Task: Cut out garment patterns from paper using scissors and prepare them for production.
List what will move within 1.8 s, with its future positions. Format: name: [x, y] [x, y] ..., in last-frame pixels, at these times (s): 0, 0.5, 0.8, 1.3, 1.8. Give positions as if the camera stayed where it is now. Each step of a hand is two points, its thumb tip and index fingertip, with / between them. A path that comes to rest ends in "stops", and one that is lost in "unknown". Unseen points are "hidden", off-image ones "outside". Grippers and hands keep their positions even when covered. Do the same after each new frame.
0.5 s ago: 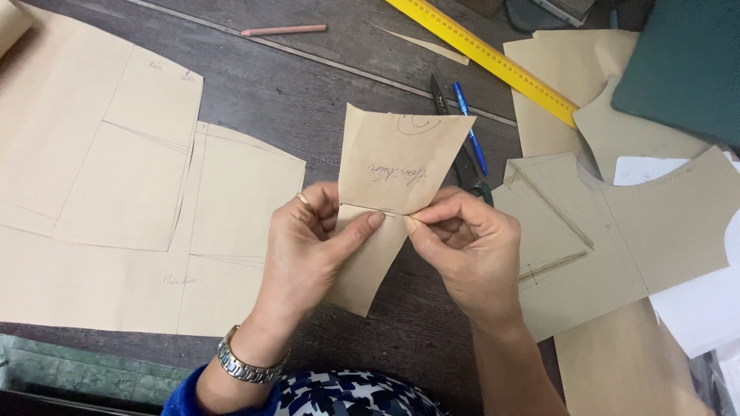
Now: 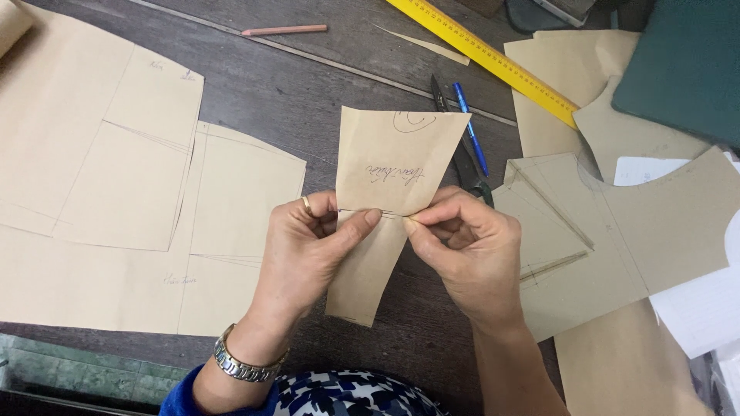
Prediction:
left hand: [374, 216]/[364, 228] [371, 218]/[371, 206] [372, 217]/[369, 209] [370, 217]/[368, 207] [383, 224]/[364, 232]
right hand: [404, 224]/[410, 224] [409, 226]/[418, 219] [410, 224]/[419, 222] [407, 223]/[421, 223] [408, 226]/[437, 223]

